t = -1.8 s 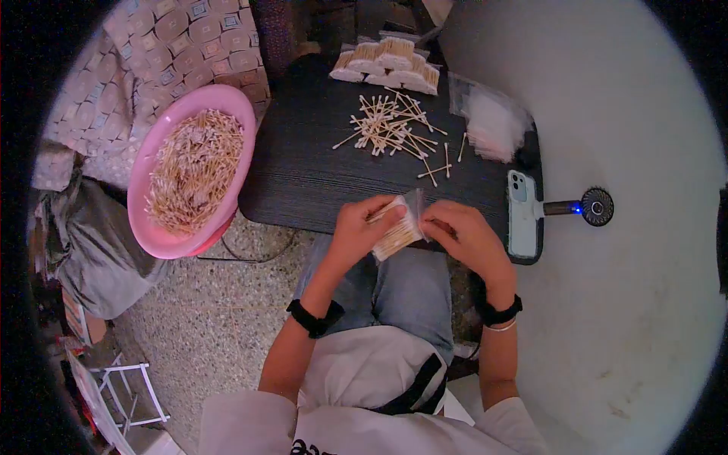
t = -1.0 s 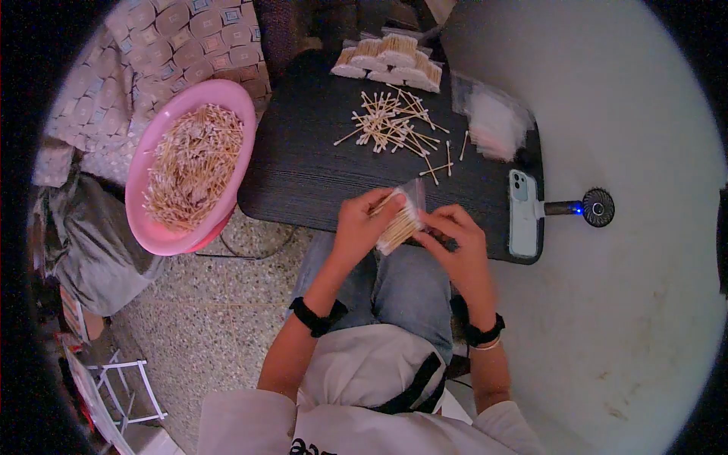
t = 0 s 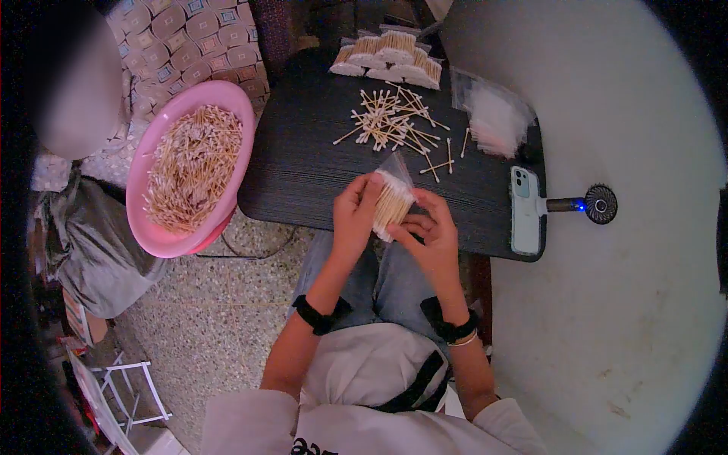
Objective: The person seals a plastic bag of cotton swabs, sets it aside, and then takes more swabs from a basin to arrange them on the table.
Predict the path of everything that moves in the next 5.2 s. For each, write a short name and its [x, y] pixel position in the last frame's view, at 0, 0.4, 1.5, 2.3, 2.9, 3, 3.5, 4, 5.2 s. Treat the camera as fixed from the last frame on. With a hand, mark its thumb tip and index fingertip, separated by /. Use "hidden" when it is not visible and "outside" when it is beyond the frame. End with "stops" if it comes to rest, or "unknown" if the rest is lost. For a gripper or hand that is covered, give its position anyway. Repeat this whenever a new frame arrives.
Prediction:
clear zip bag filled with cotton swabs: [392, 202] [391, 202] [405, 208] [403, 197] [407, 196] [406, 194] [411, 197] [409, 199] [409, 214]
left hand: [376, 178]/[385, 181] [375, 181]/[381, 176] [393, 202]/[392, 179] [403, 210]/[394, 192] [406, 221]/[398, 198] [404, 217]/[396, 200] [403, 229]/[395, 200] [400, 223]/[394, 206] [393, 200]/[392, 190]
right hand: [394, 224]/[412, 192] [401, 214]/[413, 192] [417, 189]/[416, 184] [409, 198]/[415, 174] [411, 200]/[416, 179] [409, 203]/[416, 174] [403, 209]/[415, 185] [405, 204]/[407, 182] [411, 199]/[411, 185]

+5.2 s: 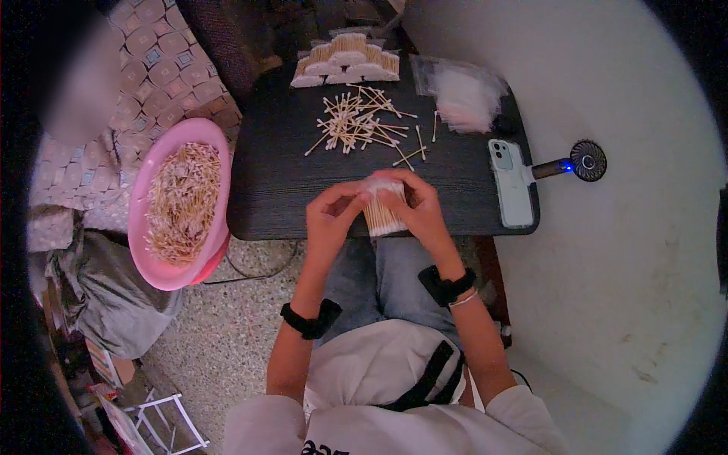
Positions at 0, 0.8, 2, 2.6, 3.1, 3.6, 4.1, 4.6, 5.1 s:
clear zip bag filled with cotton swabs: [384, 208] [383, 198] [378, 188] [371, 190] [373, 191] [377, 185] [379, 190] [376, 185] [368, 186]
left hand: [366, 198]/[364, 188] [370, 203]/[361, 176] [368, 195]/[354, 167] [376, 207]/[364, 175] [375, 207]/[364, 180] [379, 204]/[371, 171] [380, 194]/[383, 165] [380, 180]/[382, 159] [374, 182]/[370, 170]
right hand: [382, 194]/[380, 180] [389, 182]/[391, 168] [387, 182]/[386, 167] [383, 183]/[378, 161] [387, 182]/[380, 173] [388, 184]/[380, 170] [382, 182]/[378, 178] [396, 165]/[383, 169] [379, 171]/[380, 173]

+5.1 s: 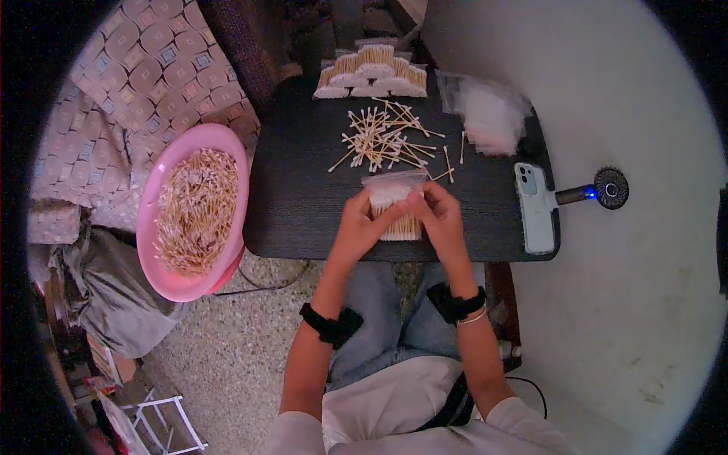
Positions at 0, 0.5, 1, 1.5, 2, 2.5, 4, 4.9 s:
clear zip bag filled with cotton swabs: [396, 209] [397, 215] [401, 222] [399, 222] [399, 220] [399, 222] [400, 230] [402, 235]
left hand: [404, 205]/[399, 192] [393, 195]/[398, 187] [388, 192]/[394, 192] [380, 188]/[382, 184] [375, 185]/[380, 182] [382, 189]/[383, 186] [395, 198]/[393, 193] [395, 199]/[395, 195]
right hand: [409, 194]/[409, 196] [411, 195]/[412, 190] [423, 192]/[419, 189] [430, 189]/[424, 185] [431, 188]/[426, 184] [428, 188]/[424, 185] [413, 196]/[414, 193] [408, 202]/[410, 199]

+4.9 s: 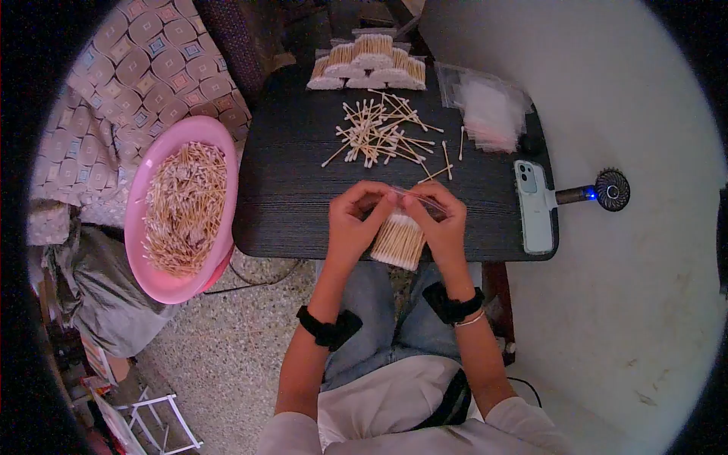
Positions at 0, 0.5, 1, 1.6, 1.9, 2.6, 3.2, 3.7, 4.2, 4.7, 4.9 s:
clear zip bag filled with cotton swabs: [399, 234] [398, 235] [394, 226] [387, 222] [387, 211] [394, 188] [403, 188] [408, 192] [400, 205] [399, 193] [389, 186]
left hand: [393, 197]/[392, 193] [393, 194]/[391, 191] [387, 188]/[383, 188] [363, 181]/[370, 182] [369, 181]/[371, 176] [390, 195]/[382, 191] [395, 201]/[388, 181] [404, 207]/[392, 191] [396, 198]/[392, 187] [392, 192]/[379, 169] [378, 183]/[361, 156]
right hand: [406, 201]/[408, 197] [405, 200]/[407, 194] [408, 193]/[404, 189] [413, 189]/[410, 178] [402, 204]/[406, 183] [387, 212]/[396, 182] [395, 202]/[408, 175] [412, 195]/[416, 177] [406, 197]/[411, 186] [412, 187]/[425, 160] [398, 199]/[415, 166]

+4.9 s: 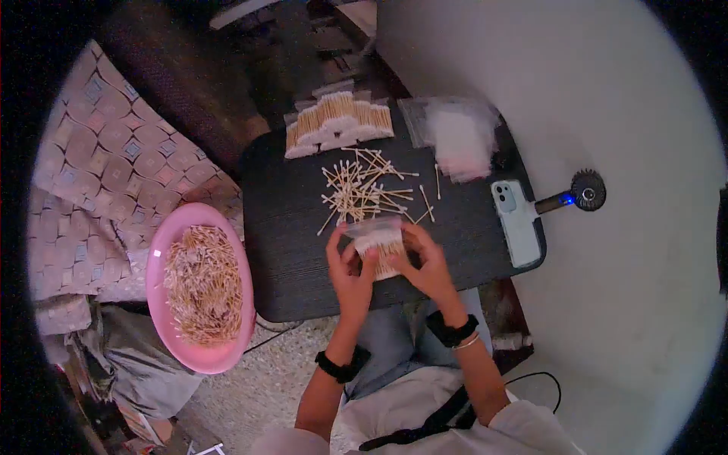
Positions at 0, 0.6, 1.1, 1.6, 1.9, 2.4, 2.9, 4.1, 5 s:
clear zip bag filled with cotton swabs: [379, 247] [441, 156] [406, 115] [414, 119] stops
empty clear zip bag: hidden hidden hidden hidden [460, 143] [397, 249] [396, 286] [294, 257] [286, 250]
bunch of loose cotton swabs: [362, 193] [362, 193] [362, 193] [362, 193] [362, 193] [362, 193] [362, 193] [362, 193] [406, 232]
left hand: [369, 249]/[348, 226] [373, 247]/[372, 234] [376, 254]/[382, 244] [380, 254]/[387, 246] [382, 255]/[387, 248] [400, 278]/[376, 251] [405, 316]/[397, 297] [305, 284]/[299, 286] [390, 264]/[374, 230]
right hand: [389, 258]/[398, 224] [449, 155]/[458, 136] [408, 109]/[416, 101] [461, 161]/[460, 150] [468, 151]/[469, 151] [426, 280]/[427, 271] [424, 297]/[427, 286] [380, 263]/[366, 226] [413, 274]/[391, 251]

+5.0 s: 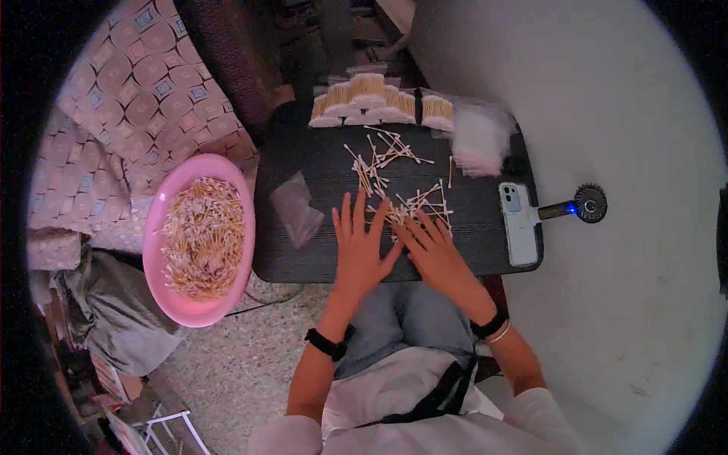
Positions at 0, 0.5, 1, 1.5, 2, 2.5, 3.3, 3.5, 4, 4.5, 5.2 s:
left hand: [395, 238]/[386, 202] [408, 241]/[402, 206] [402, 236]/[394, 204] [384, 235]/[387, 213] [391, 231]/[386, 208] [382, 232]/[374, 219] [393, 233]/[391, 200] [396, 234]/[398, 199] [400, 235]/[398, 207] [391, 229]/[393, 207] [408, 236]/[394, 197]
right hand: [414, 254]/[398, 226] [410, 229]/[422, 185] [414, 228]/[409, 198] [414, 221]/[419, 192] [411, 224]/[408, 202] [419, 218]/[422, 201] [418, 225]/[411, 212] [420, 224]/[412, 211] [409, 234]/[410, 206] [413, 228]/[409, 211] [419, 217]/[414, 206]

